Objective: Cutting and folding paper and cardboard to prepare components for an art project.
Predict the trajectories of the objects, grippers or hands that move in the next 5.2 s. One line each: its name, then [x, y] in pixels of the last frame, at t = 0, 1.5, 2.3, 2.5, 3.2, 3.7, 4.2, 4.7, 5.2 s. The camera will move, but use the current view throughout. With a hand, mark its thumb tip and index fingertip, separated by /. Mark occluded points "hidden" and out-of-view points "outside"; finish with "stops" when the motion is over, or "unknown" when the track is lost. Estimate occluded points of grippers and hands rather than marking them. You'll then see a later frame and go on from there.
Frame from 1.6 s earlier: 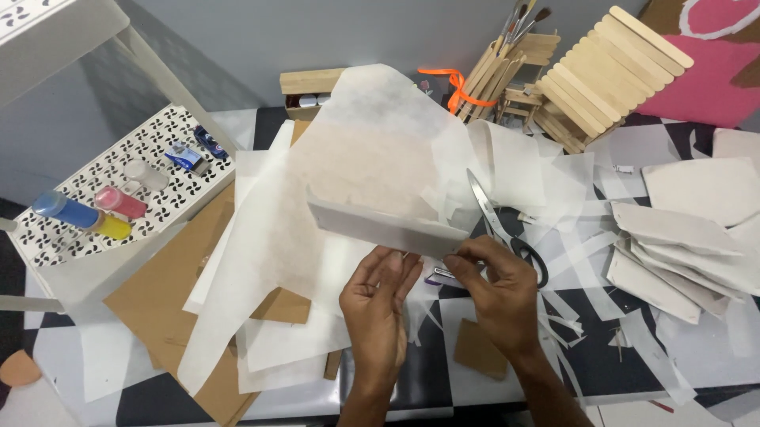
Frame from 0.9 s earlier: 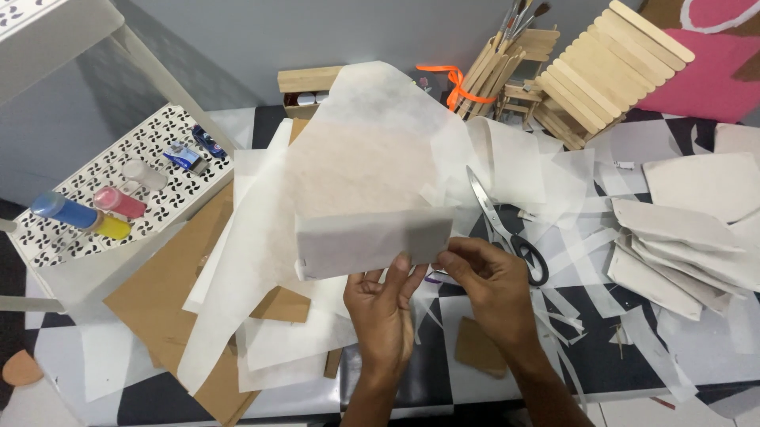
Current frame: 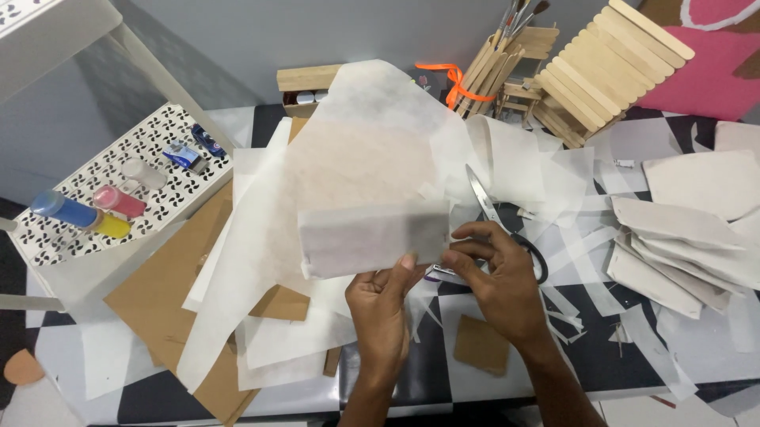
white paper-wrapped rectangular panel: [374, 240] [358, 259] [368, 268] [366, 265] [358, 247] [394, 204] [391, 199] [391, 202] [393, 205]
purple and metal stapler: [442, 274] [449, 275] [464, 292] [461, 293] [457, 268] [456, 279] hidden hidden hidden
left hand: [413, 255]/[408, 289] [413, 264]/[399, 293] [424, 270]/[416, 259] [416, 274]/[392, 244] [391, 265]/[384, 275] [398, 266]/[388, 246] [408, 262]/[424, 251] [412, 270]/[417, 269] [417, 269]/[420, 259]
right hand: [444, 257]/[452, 238] [443, 284]/[435, 261] [460, 266]/[437, 263] [456, 263]/[439, 277] [442, 275]/[455, 248] [457, 249]/[453, 247] [438, 262]/[435, 258] [441, 265]/[444, 254] [438, 265]/[436, 259]

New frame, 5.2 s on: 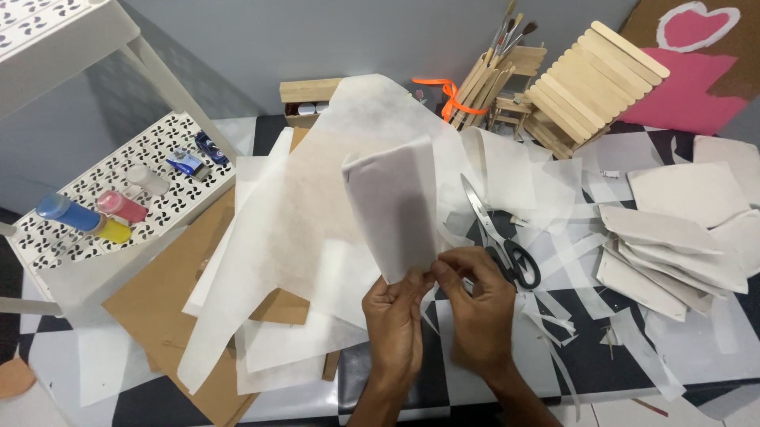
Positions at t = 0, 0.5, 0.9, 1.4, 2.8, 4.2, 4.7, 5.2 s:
white paper-wrapped rectangular panel: [394, 209] [400, 207] [394, 195] [381, 189] [395, 196] [416, 208] [432, 196] [422, 198]
purple and metal stapler: hidden hidden [465, 269] [456, 264] hidden [449, 265] stops
left hand: [417, 271]/[420, 261] [414, 269]/[416, 262] [401, 260]/[392, 275] [387, 253]/[358, 242] [408, 254]/[400, 270] [429, 259]/[426, 254] [419, 258]/[435, 264] [392, 254]/[399, 261]
right hand: [437, 266]/[435, 260] [434, 268]/[430, 262] [440, 264]/[441, 253] [442, 273]/[469, 244] [426, 254]/[419, 246] [434, 281]/[430, 245] [440, 279]/[433, 250] [436, 280]/[439, 252]

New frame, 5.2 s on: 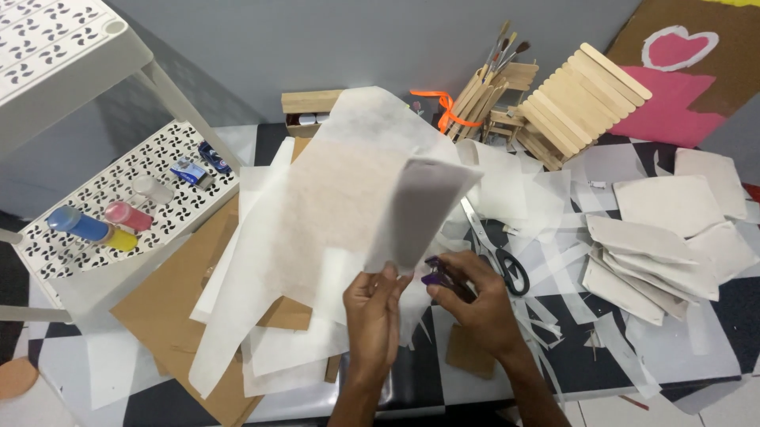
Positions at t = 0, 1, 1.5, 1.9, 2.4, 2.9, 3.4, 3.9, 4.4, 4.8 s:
white paper-wrapped rectangular panel: [420, 213] [417, 232] [391, 223] [377, 219] [380, 229] [384, 231] [393, 237] [388, 235] [377, 238] [359, 236]
left hand: [392, 266]/[398, 272] [365, 259]/[360, 269] [410, 250]/[415, 241] [403, 239]/[390, 223] [409, 243]/[395, 224] [413, 244]/[401, 229] [419, 250]/[416, 238] [412, 249]/[408, 248] [405, 252]/[395, 236] [385, 253]/[376, 242]
right hand: [432, 289]/[435, 263] [487, 233]/[486, 227] [459, 241]/[455, 229] [444, 243]/[440, 233] [451, 244]/[449, 230] [450, 244]/[461, 236] [453, 249]/[466, 244] [449, 252]/[459, 245] [451, 252]/[458, 248] [434, 284]/[450, 253]

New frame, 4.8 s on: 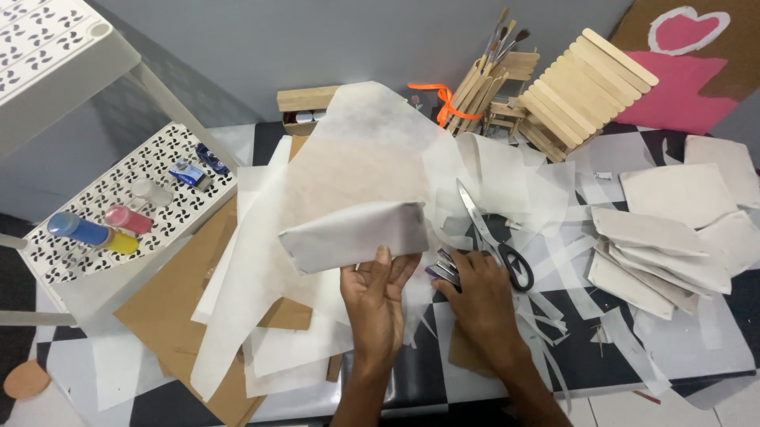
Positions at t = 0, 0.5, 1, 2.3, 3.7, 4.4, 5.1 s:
white paper-wrapped rectangular panel: [355, 235] [367, 241] [382, 244] [367, 231] [451, 244] [446, 239] [437, 243]
purple and metal stapler: [446, 272] [449, 277] [452, 278] [446, 273] [460, 283] hidden hidden
left hand: [381, 252]/[372, 240] [395, 255]/[387, 231] [408, 255]/[399, 237] [387, 253]/[374, 229] [402, 257]/[414, 238] [424, 268]/[428, 260] [421, 263]/[417, 250]
right hand: [435, 281]/[451, 249] [437, 290]/[438, 247] [440, 285]/[441, 257] [437, 283]/[443, 247] [468, 261]/[467, 243] [453, 265]/[465, 234] [449, 267]/[446, 268]

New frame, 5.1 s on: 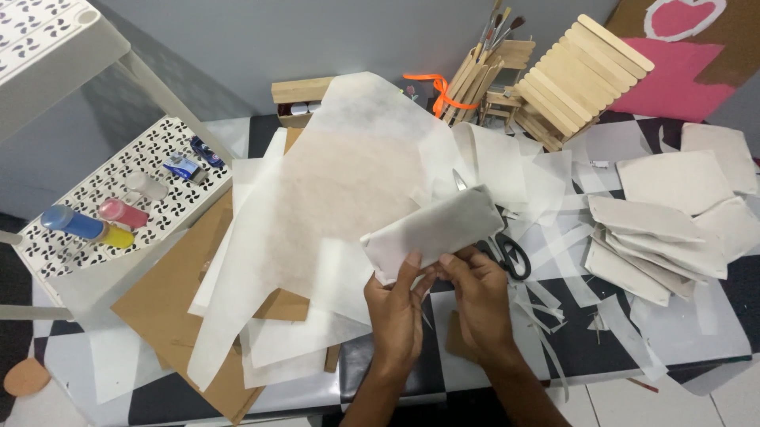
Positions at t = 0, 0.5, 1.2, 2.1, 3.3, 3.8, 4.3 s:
white paper-wrapped rectangular panel: [432, 234] [437, 235] [402, 227] [423, 231] [410, 233] [386, 267] [410, 268]
purple and metal stapler: hidden hidden [448, 266] [435, 275] [438, 277] [469, 260] [464, 264]
left hand: [417, 253]/[413, 240] [422, 257]/[417, 246] [385, 249]/[373, 234] [402, 249]/[392, 235] [391, 247]/[379, 227] [374, 257]/[382, 245] [403, 260]/[399, 231]
right hand: [445, 257]/[442, 258] [445, 256]/[444, 251] [423, 266]/[431, 249] [430, 276]/[429, 248] [433, 279]/[425, 274] [441, 273]/[448, 254] [436, 273]/[447, 250]

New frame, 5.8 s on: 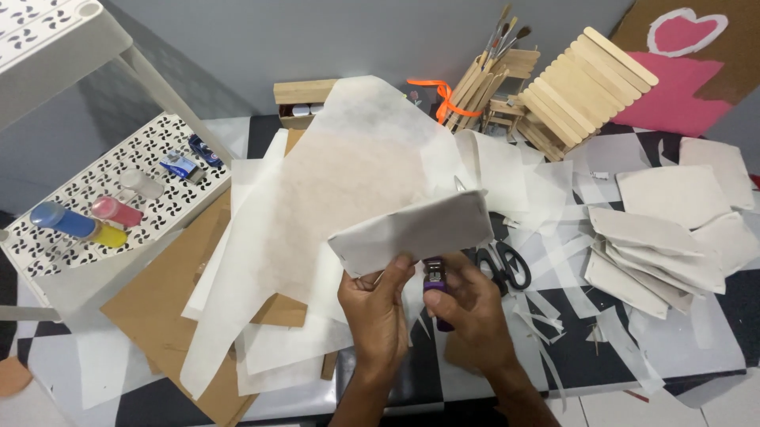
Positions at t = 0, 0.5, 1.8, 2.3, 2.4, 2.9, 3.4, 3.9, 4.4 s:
white paper-wrapped rectangular panel: [411, 232] [430, 247] [409, 240] [520, 236] [558, 236] [680, 249] [662, 264] stops
purple and metal stapler: [436, 287] [435, 290] [449, 274] [516, 311] [516, 311] [516, 311] [516, 311] [516, 311] [459, 287]
left hand: [406, 255]/[381, 238] [423, 270]/[404, 249] [380, 254]/[380, 272] [494, 241]/[480, 229] [530, 237]/[484, 205] [620, 226]/[589, 201] [582, 221]/[566, 197] [442, 228]/[448, 212] [311, 302]/[301, 275]
right hand: [427, 296]/[423, 252] [428, 298]/[427, 269] [433, 276]/[447, 247] [600, 259]/[585, 239] [642, 269]/[629, 249] outside/[742, 280] [744, 284]/[741, 278] [494, 253]/[495, 245] [447, 277]/[437, 260]

